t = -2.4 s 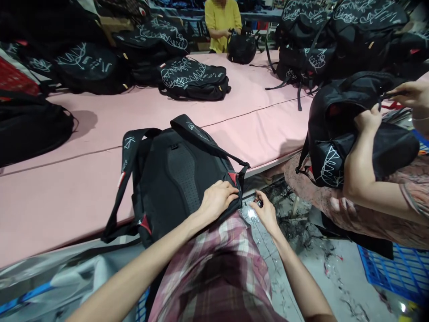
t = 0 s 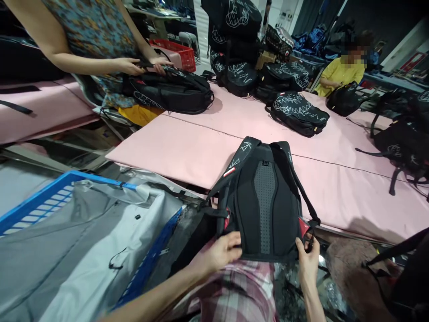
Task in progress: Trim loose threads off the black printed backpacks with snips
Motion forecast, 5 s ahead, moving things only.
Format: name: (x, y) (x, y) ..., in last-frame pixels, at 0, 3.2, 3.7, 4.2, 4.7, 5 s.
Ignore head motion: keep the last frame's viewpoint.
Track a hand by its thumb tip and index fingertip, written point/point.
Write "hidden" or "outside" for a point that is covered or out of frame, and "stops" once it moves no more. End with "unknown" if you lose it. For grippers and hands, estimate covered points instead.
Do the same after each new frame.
black printed backpack: (264, 201) (178, 139) stops
black printed backpack: (298, 113) (298, 113) (300, 114) (287, 175) (282, 184) (272, 195)
right hand: (299, 238)/(305, 234) (301, 160)/(298, 162) (292, 125)/(291, 127) (334, 193)/(329, 196) (324, 236)/(313, 231) (307, 244)/(302, 237)

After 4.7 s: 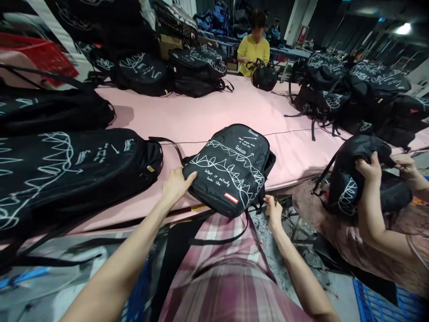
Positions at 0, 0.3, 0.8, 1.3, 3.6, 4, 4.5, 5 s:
black printed backpack: (230, 170) (224, 189) (206, 216) (209, 202) (205, 165) (209, 192) (191, 212) (172, 226)
small black thread snips: hidden hidden hidden hidden (254, 162) (257, 168) (256, 176) (240, 206)
left hand: (195, 173)/(184, 169) (196, 225)/(187, 221) (184, 280)/(179, 279) (187, 252)/(187, 264) (202, 174)/(206, 167) (188, 148)/(185, 148) (197, 273)/(210, 261) (177, 306)/(192, 288)
right hand: (273, 195)/(267, 195) (262, 208)/(260, 204) (247, 202)/(239, 193) (244, 195)/(241, 197) (255, 162)/(254, 161) (258, 170)/(258, 172) (249, 181)/(249, 178) (230, 208)/(232, 206)

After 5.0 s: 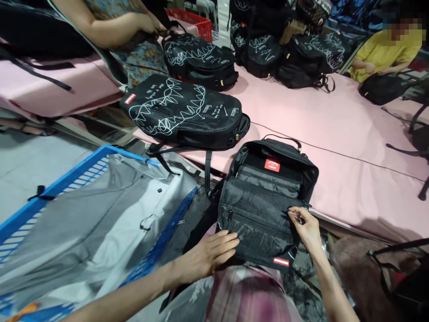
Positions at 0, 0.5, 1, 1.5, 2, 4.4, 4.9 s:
black printed backpack: (265, 204) (264, 206) (268, 212) (268, 215) (271, 212) (269, 212) (263, 212)
small black thread snips: (300, 218) (293, 225) (266, 172) (274, 184) (300, 167) (313, 239) (255, 259)
left hand: (225, 260)/(239, 256) (266, 188)/(269, 184) (264, 200)/(267, 203) (251, 193)/(258, 186) (252, 197)/(261, 188) (244, 181)/(234, 183) (232, 174)/(234, 175)
right hand: (290, 213)/(289, 212) (289, 222)/(284, 217) (265, 173)/(261, 169) (272, 184)/(271, 184) (300, 169)/(293, 161) (311, 234)/(305, 226) (259, 261)/(246, 243)

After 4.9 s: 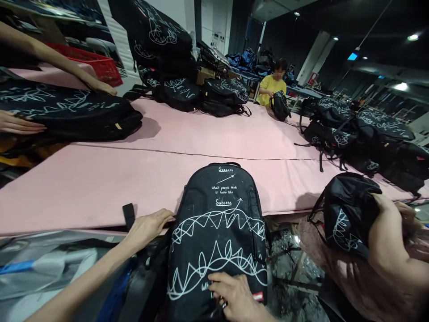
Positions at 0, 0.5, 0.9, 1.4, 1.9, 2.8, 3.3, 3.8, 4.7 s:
black printed backpack: (218, 241) (220, 243) (151, 283) (202, 273) (201, 270) (206, 247) (209, 252) (208, 251) (204, 249)
small black thread snips: (221, 301) (225, 290) (268, 243) (241, 247) (240, 286) outside (225, 306) (225, 300) (212, 309)
right hand: (226, 300)/(206, 290) (224, 290)/(208, 291) (248, 239)/(240, 240) (225, 265)/(232, 251) (228, 280)/(233, 288) (212, 312)/(203, 304) (216, 320)/(208, 291) (216, 302)/(212, 297) (201, 307)/(196, 305)

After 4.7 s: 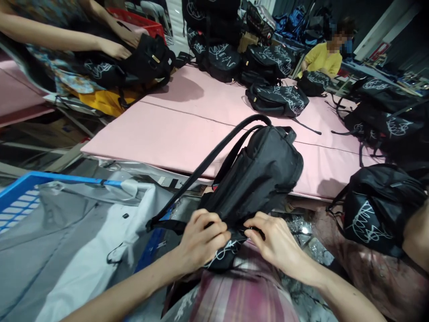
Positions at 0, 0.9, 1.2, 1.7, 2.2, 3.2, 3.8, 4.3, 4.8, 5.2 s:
black printed backpack: (249, 192) (217, 174) (250, 191) (246, 201) (247, 208) (249, 194) (249, 195) (290, 156) (283, 159) (275, 164)
small black thread snips: (255, 233) (263, 189) (262, 234) (301, 208) (258, 216) hidden (253, 213) (332, 218) (369, 159) (359, 154)
right hand: (248, 228)/(241, 227) (261, 189)/(251, 178) (265, 224)/(247, 221) (286, 205)/(272, 197) (270, 217)/(256, 211) (268, 237)/(263, 240) (262, 202)/(259, 206) (317, 205)/(309, 208) (346, 152)/(348, 140) (343, 147)/(342, 151)

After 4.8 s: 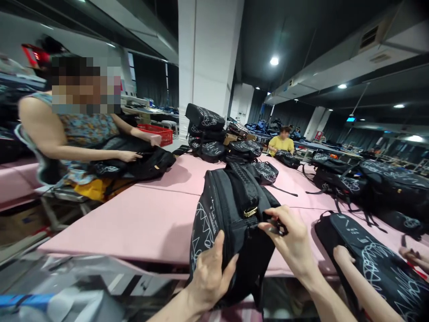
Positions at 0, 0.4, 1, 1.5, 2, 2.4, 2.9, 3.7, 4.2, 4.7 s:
black printed backpack: (231, 233) (226, 238) (233, 235) (241, 231) (235, 240) (240, 239) (235, 234) (237, 230) (239, 232) (236, 287)
small black thread snips: (277, 225) (274, 222) (289, 202) (283, 204) (289, 196) (256, 183) (258, 172) (275, 198) (287, 215) (290, 200)
left hand: (229, 254)/(221, 240) (234, 261)/(226, 250) (193, 190)/(203, 179) (267, 242)/(261, 214) (256, 262)/(245, 215) (256, 230)/(250, 218) (236, 175)/(224, 184) (259, 197)/(246, 207) (215, 211)/(202, 229) unknown
right hand: (264, 223)/(265, 215) (264, 219)/(266, 222) (279, 200)/(281, 206) (283, 205)/(283, 207) (274, 191)/(270, 199) (245, 186)/(245, 191) (249, 180)/(256, 184) (282, 210)/(285, 222) (271, 216)/(272, 220) (276, 204)/(274, 202)

